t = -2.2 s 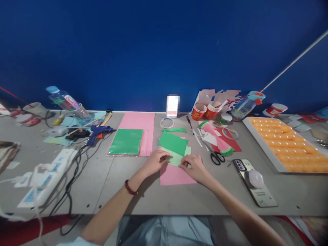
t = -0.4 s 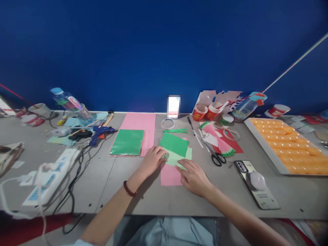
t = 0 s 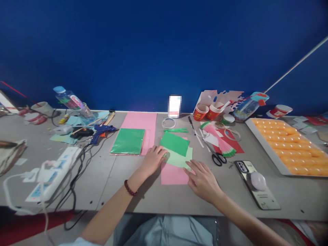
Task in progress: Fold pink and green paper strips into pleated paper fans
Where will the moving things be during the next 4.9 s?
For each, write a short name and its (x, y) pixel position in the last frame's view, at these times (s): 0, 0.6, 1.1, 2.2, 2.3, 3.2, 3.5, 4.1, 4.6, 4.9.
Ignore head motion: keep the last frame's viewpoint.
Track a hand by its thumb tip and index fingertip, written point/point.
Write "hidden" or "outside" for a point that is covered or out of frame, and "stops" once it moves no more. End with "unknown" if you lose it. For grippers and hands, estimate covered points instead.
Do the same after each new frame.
light green paper sheet: (177, 159) (178, 158) (177, 158) (176, 158) (177, 159) (174, 152) (174, 152) (173, 152) (173, 152) (170, 149)
dark green paper strip: (175, 144) (175, 144) (175, 144) (131, 125) (122, 129) (117, 129) stops
small pink paper sheet: (175, 174) (175, 174) (175, 174) (175, 174) (175, 174) (177, 168) (177, 169) (182, 169) stops
left hand: (164, 157)/(168, 154) (160, 156)/(168, 155) (173, 180)/(182, 173) (174, 167)/(175, 163) (174, 167)/(174, 163) (173, 162)/(173, 163) (172, 161)/(173, 162) (175, 171)/(182, 166) (177, 173)/(183, 168) (173, 169)/(180, 163)
right hand: (191, 177)/(183, 170) (198, 180)/(191, 173) (193, 175)/(189, 169) (148, 127)/(142, 124) (145, 134)/(139, 128) (186, 161)/(187, 164) (186, 161)/(186, 163) (189, 161)/(186, 159) (190, 173)/(183, 166) (187, 176)/(181, 166)

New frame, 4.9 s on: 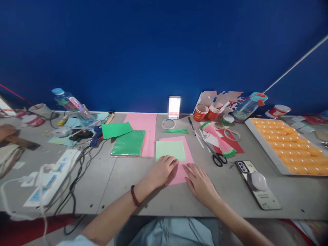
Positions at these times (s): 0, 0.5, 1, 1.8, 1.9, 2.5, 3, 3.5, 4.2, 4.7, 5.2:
left hand: (174, 170)/(180, 164) (170, 162)/(171, 161) (165, 161)/(164, 162) (169, 161)/(170, 162) (169, 161)/(170, 162) (167, 160)/(169, 163) (169, 164)/(175, 163) (172, 172)/(177, 169) (176, 180)/(178, 164) (166, 179)/(168, 165) (172, 178)/(173, 161)
right hand: (188, 177)/(182, 167) (184, 167)/(180, 163) (182, 160)/(182, 161) (186, 159)/(187, 162) stops

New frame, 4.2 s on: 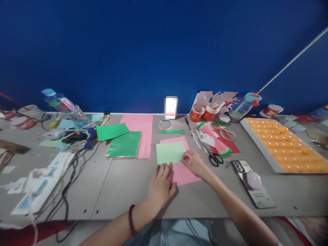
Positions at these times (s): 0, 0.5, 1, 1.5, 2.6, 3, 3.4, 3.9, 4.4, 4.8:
left hand: (173, 182)/(174, 165) (163, 181)/(164, 166) (168, 179)/(169, 162) (174, 179)/(174, 165) (179, 182)/(179, 165) (182, 182)/(181, 165) (184, 181)/(179, 164) (189, 185)/(182, 163) (191, 185)/(184, 165) (188, 182)/(183, 163)
right hand: (182, 160)/(183, 161) (182, 160)/(183, 161) (182, 160)/(183, 161) (182, 159)/(183, 161) (182, 159)/(184, 161) (182, 159)/(184, 161) (182, 159)/(184, 161) (182, 157)/(185, 160) (189, 173)/(180, 165) (193, 176)/(182, 163)

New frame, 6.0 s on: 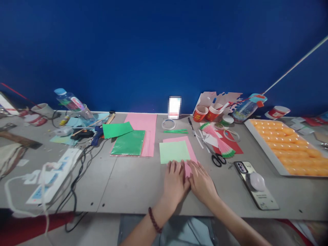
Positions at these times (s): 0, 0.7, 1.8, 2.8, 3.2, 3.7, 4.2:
left hand: (185, 176)/(185, 161) (170, 178)/(169, 164) (162, 151)/(165, 154) (162, 142)/(159, 146) (166, 143)/(162, 149) (166, 142)/(164, 149) (167, 143)/(166, 147)
right hand: (193, 175)/(186, 163) (192, 175)/(186, 163) (186, 148)/(181, 147) (190, 134)/(191, 136) (191, 140)/(192, 147) (191, 142)/(188, 143) (190, 142)/(187, 143)

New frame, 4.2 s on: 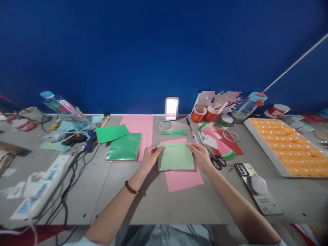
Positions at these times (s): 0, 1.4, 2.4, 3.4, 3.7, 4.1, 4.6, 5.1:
light green paper sheet: (176, 156) (172, 181) (172, 183) (171, 183) (170, 184) (170, 183) (170, 181) (175, 170)
left hand: (164, 147)/(164, 151) (174, 162)/(173, 164) (173, 160)/(173, 166) (174, 161)/(172, 166) (173, 162)/(172, 167) (172, 162)/(171, 168) (173, 161)/(173, 165) (169, 157)/(168, 161)
right hand: (188, 145)/(186, 145) (176, 157)/(175, 159) (175, 158)/(176, 162) (174, 158)/(175, 162) (174, 159)/(174, 162) (175, 158)/(174, 162) (175, 158)/(175, 161) (181, 150)/(182, 153)

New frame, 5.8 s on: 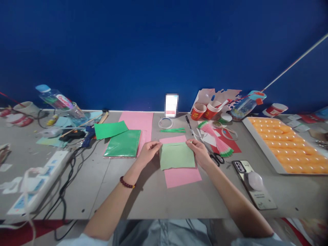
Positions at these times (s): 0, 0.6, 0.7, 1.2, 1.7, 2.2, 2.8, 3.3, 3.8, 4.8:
light green paper sheet: (177, 155) (176, 161) (176, 161) (175, 164) (175, 160) (177, 157) (171, 143) (169, 142) (170, 143) (167, 144)
left hand: (163, 144)/(163, 147) (168, 151)/(169, 150) (168, 151)/(169, 150) (168, 152)/(168, 155) (165, 149)/(166, 147) (163, 151)/(167, 141) (163, 150)/(168, 148) (164, 151)/(166, 153) (153, 143)/(159, 140) (167, 154)/(169, 154)
right hand: (187, 142)/(187, 144) (182, 146)/(181, 148) (182, 146)/(182, 148) (182, 146)/(182, 148) (186, 144)/(185, 145) (187, 142)/(186, 143) (188, 147)/(183, 146) (181, 150)/(177, 151) (182, 150)/(178, 152) (179, 151)/(176, 153)

